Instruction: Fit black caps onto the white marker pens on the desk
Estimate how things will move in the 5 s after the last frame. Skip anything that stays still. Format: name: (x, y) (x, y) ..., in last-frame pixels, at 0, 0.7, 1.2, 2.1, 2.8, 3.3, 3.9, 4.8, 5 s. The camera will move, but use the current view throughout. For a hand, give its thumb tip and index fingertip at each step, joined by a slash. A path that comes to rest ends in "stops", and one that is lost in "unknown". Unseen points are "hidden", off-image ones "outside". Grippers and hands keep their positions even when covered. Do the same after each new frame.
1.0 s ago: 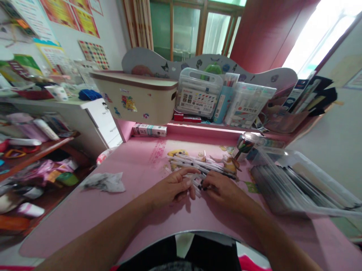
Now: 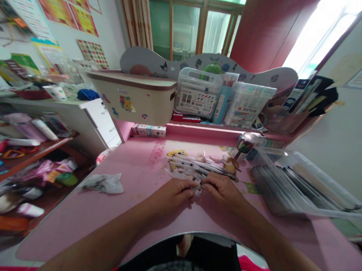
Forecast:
white marker pen: (197, 187) (193, 187) (196, 187) (196, 188) (196, 188) (196, 188) (189, 166) (190, 176) (192, 176)
left hand: (196, 195)/(202, 201) (195, 193)/(190, 202) (196, 194)/(194, 201) (194, 193)/(195, 200) (193, 195)/(192, 202) (192, 194)/(193, 202) (190, 172)/(190, 177) (186, 174)/(185, 171) (186, 172)/(184, 170)
right hand: (205, 185)/(203, 192) (208, 184)/(203, 183) (209, 184)/(206, 181) (209, 182)/(211, 191) (208, 183)/(212, 191) (208, 181)/(212, 190) (208, 186)/(209, 189) (205, 180)/(206, 174) (206, 179)/(213, 179)

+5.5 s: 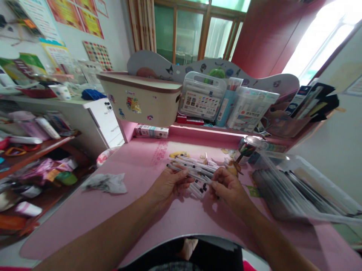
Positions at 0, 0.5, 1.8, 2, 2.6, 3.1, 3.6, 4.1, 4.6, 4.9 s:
white marker pen: (193, 175) (194, 176) (254, 154) (286, 147) hidden hidden hidden hidden hidden hidden
left hand: (188, 172)/(186, 171) (190, 174)/(188, 172) (197, 181)/(195, 174) (196, 182)/(195, 176) (199, 184)/(197, 180) (198, 187)/(198, 183) (199, 184)/(197, 182) (196, 179)/(194, 178) stops
right hand: (209, 183)/(214, 183) (205, 184)/(206, 185) (264, 173)/(258, 167) (294, 165)/(292, 161) (290, 190)/(283, 190) (285, 188)/(275, 192) (249, 169)/(243, 171) (215, 158)/(211, 160) (224, 192)/(223, 194) (224, 193)/(222, 195)

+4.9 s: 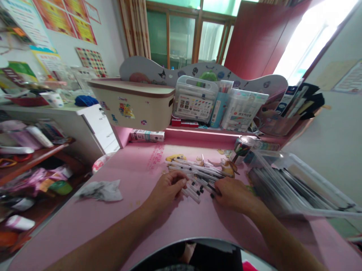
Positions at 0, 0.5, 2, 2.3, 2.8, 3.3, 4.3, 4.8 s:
white marker pen: hidden (188, 185) (184, 175) (183, 174) (183, 174) (180, 172) (190, 177) (190, 176)
left hand: (190, 181)/(188, 179) (196, 186)/(196, 185) (175, 169)/(179, 170) (174, 168)/(177, 170) (178, 168)/(180, 170) (175, 168)/(179, 168) (182, 173)/(184, 172) (183, 174)/(184, 172)
right hand: (220, 194)/(219, 196) (206, 194)/(206, 197) (223, 201)/(223, 198) (223, 200)/(224, 196) (218, 195)/(217, 189) (211, 187)/(212, 189) (203, 185)/(203, 182) (203, 183)/(205, 181)

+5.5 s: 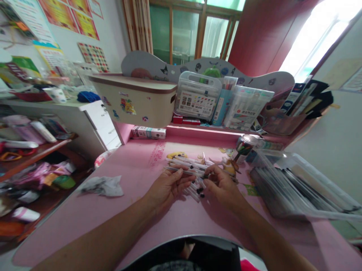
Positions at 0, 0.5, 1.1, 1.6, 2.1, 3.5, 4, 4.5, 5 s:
white marker pen: (189, 173) (190, 173) (190, 173) (191, 175) (173, 174) (195, 186) (196, 184) (197, 185) (200, 178)
left hand: (183, 171)/(185, 169) (184, 171)/(185, 169) (185, 171)/(185, 169) (188, 173)/(188, 172) (178, 163)/(180, 172) (198, 189)/(201, 197) (196, 191)/(207, 193) (193, 190)/(201, 191) (192, 182)/(198, 179)
right hand: (204, 179)/(205, 177) (205, 179)/(205, 180) (206, 177)/(207, 183) (204, 177)/(209, 186) (204, 183)/(204, 188) (208, 176)/(208, 177) (204, 180)/(207, 181) (203, 180)/(206, 183) (211, 173)/(213, 175)

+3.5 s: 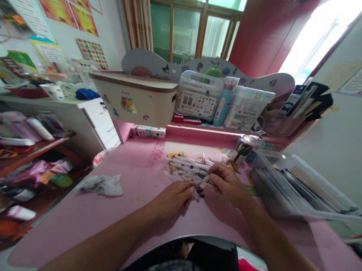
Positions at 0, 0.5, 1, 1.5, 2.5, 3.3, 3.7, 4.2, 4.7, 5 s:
white marker pen: (195, 186) (196, 184) (197, 185) (201, 178) (279, 149) hidden hidden hidden hidden hidden
left hand: (198, 189)/(202, 197) (196, 191)/(207, 193) (193, 190)/(201, 191) (193, 181)/(198, 179) (193, 180)/(192, 168) (190, 181)/(191, 170) (186, 175)/(188, 167) (185, 172)/(185, 166) (181, 168)/(180, 163) (179, 172)/(178, 168)
right hand: (208, 176)/(209, 177) (205, 180)/(207, 181) (204, 180)/(206, 183) (212, 174)/(213, 176) (282, 166)/(278, 158) unknown

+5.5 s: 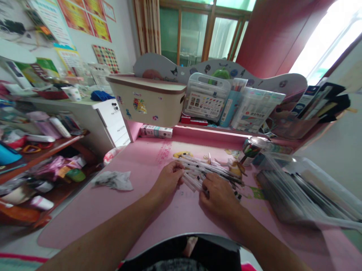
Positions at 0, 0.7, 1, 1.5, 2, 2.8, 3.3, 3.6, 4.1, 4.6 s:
white marker pen: hidden (186, 174) (185, 174) (183, 173) (184, 173) (186, 172) (189, 173) (187, 165) (186, 166) (195, 171)
left hand: (187, 171)/(183, 170) (192, 170)/(191, 177) (190, 169)/(190, 176) (184, 165)/(185, 173) (184, 166)/(186, 174) (183, 166)/(186, 169) (186, 167)/(190, 169) (177, 160)/(182, 159) (182, 164)/(186, 164) (188, 169)/(191, 168)
right hand: (204, 190)/(204, 192) (215, 181)/(210, 183) (213, 182)/(208, 183) (218, 185)/(219, 188) (220, 187)/(219, 189) (210, 197)/(212, 195) (210, 179)/(212, 180) (214, 177)/(211, 179) (212, 187)/(208, 189) (211, 178)/(213, 176)

